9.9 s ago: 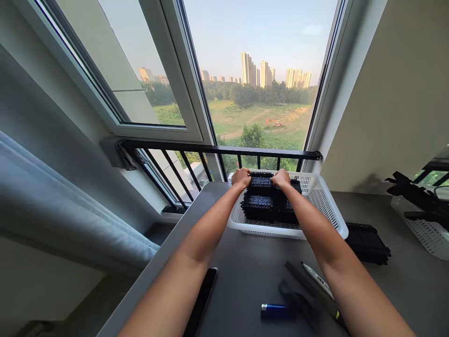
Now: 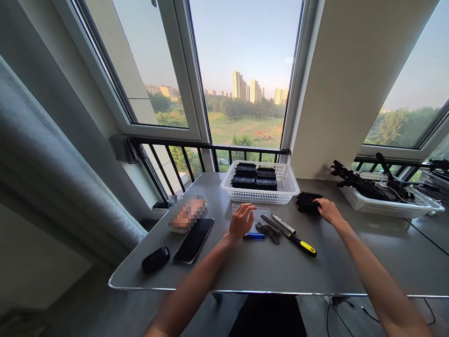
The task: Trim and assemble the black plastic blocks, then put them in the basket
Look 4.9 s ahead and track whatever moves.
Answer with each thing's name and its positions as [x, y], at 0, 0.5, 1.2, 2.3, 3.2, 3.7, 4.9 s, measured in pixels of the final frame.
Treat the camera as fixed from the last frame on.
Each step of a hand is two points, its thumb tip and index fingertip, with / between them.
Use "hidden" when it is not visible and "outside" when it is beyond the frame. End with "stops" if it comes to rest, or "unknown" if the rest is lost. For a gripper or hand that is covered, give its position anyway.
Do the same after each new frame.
black plastic block: [309, 198] [289, 184] [261, 193] [265, 196] [267, 199] [267, 198] [278, 209]
blue lighter: [254, 236] [254, 236] [254, 236] [289, 205] [292, 205] [275, 213] [269, 224]
left hand: [252, 213]/[257, 210] [259, 199]/[263, 195] [250, 197]/[249, 197] [254, 201]/[253, 199] [258, 204]/[255, 196] [257, 205]/[255, 197] [266, 213]/[265, 208]
right hand: [319, 206]/[313, 203] [293, 200]/[287, 195] [259, 225]/[253, 220] [280, 203]/[283, 200] [288, 201]/[286, 202] [276, 204]/[270, 214] [269, 214]/[269, 223]

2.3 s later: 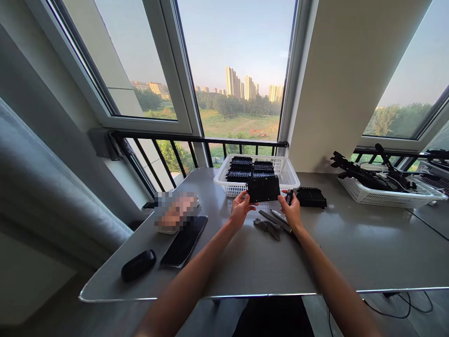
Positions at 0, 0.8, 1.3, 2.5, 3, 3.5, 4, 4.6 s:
black plastic block: [263, 189] [266, 192] [265, 191] [279, 202] [280, 203] [280, 204] [280, 204] [273, 199]
blue lighter: [290, 198] [293, 197] [275, 206] [268, 218] [270, 218] [271, 218] [272, 217] [280, 209]
left hand: [251, 194]/[250, 193] [255, 198]/[252, 190] [254, 199]/[252, 191] [264, 207]/[263, 202] [266, 209]/[266, 204] [267, 210]/[266, 206] [267, 210]/[266, 206] [261, 205]/[260, 199]
right hand: [280, 196]/[283, 193] [288, 194]/[286, 195] [276, 197]/[269, 208] [269, 208]/[268, 218] [271, 208]/[270, 217] [270, 208]/[270, 217] [272, 207]/[272, 216] [283, 201]/[283, 208]

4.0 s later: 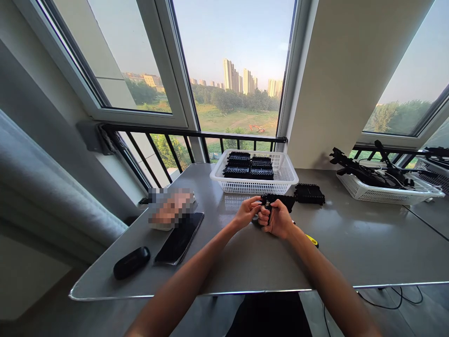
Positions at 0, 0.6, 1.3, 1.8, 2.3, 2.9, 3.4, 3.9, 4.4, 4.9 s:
black plastic block: [278, 201] [271, 196] [271, 195] [277, 198] [265, 186] [268, 196] [267, 198] [266, 196] [270, 197] [271, 199]
blue lighter: [269, 214] [278, 206] [278, 205] [267, 214] [284, 200] [288, 201] [287, 200] [280, 205] [272, 211] [274, 209]
left hand: [265, 207]/[264, 203] [258, 202]/[258, 196] [259, 200]/[257, 195] [263, 204]/[262, 198] [255, 195]/[252, 187] [260, 196]/[257, 194] [260, 198]/[260, 194] [260, 200]/[259, 196] [260, 204]/[261, 197] [261, 206]/[264, 199]
right hand: [270, 204]/[269, 213] [281, 198]/[281, 205] [281, 197]/[281, 205] [268, 203]/[267, 212] [271, 199]/[278, 200] [276, 198]/[284, 199] [278, 198]/[283, 197] unknown

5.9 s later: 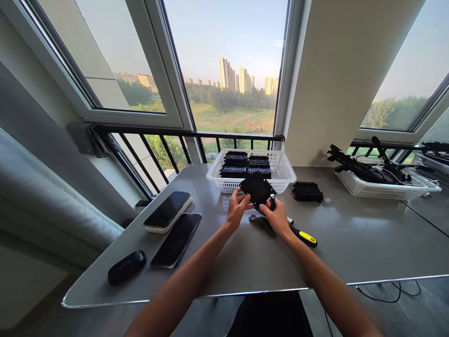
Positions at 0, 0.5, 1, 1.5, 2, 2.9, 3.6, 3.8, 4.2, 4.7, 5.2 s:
black plastic block: [257, 189] [257, 187] [264, 190] [260, 188] [270, 196] [269, 196] [269, 195] [270, 195] [271, 195] [260, 189] [257, 197]
blue lighter: [272, 202] [280, 199] [288, 199] [278, 205] [265, 213] [273, 209] [278, 204] [272, 210] [264, 213] [275, 202] [273, 203]
left hand: [251, 195]/[247, 190] [251, 193]/[247, 188] [252, 194]/[252, 194] [250, 193]/[248, 190] [257, 199]/[255, 198] [256, 200]/[255, 198] [255, 199]/[254, 198] [257, 201]/[257, 199] [257, 200]/[257, 199] [259, 201]/[249, 191] [251, 193]/[250, 196]
right hand: [260, 205]/[269, 209] [266, 199]/[275, 201] [276, 195]/[284, 198] [280, 191]/[277, 201] [265, 202]/[264, 213] [275, 199]/[276, 207] [282, 196]/[281, 204] [274, 199]/[274, 207] [264, 200]/[264, 212] [264, 200]/[271, 204] [262, 204]/[269, 206]

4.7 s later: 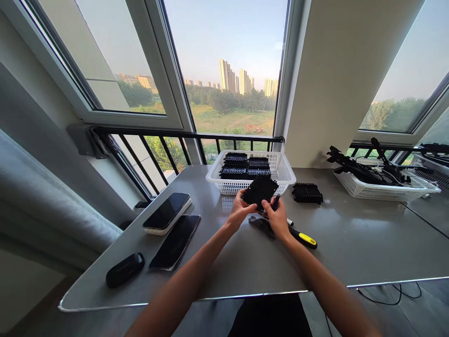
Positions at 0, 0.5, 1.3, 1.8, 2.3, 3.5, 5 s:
black plastic block: [260, 191] [257, 198] [260, 195] [265, 195] [269, 198] [254, 194] [264, 193]
blue lighter: [275, 203] [273, 205] [278, 202] [268, 210] [271, 210] [270, 207] [288, 197]
left hand: [259, 203]/[249, 192] [251, 195]/[250, 197] [253, 197]/[253, 198] [256, 202]/[258, 199] [258, 207]/[261, 202] [249, 194]/[251, 190] [255, 199]/[251, 192]
right hand: [263, 201]/[271, 205] [262, 206]/[269, 207] [271, 200]/[274, 202] [267, 202]/[266, 211] [271, 203]/[270, 211] [271, 194]/[270, 202] [281, 195]/[284, 196]

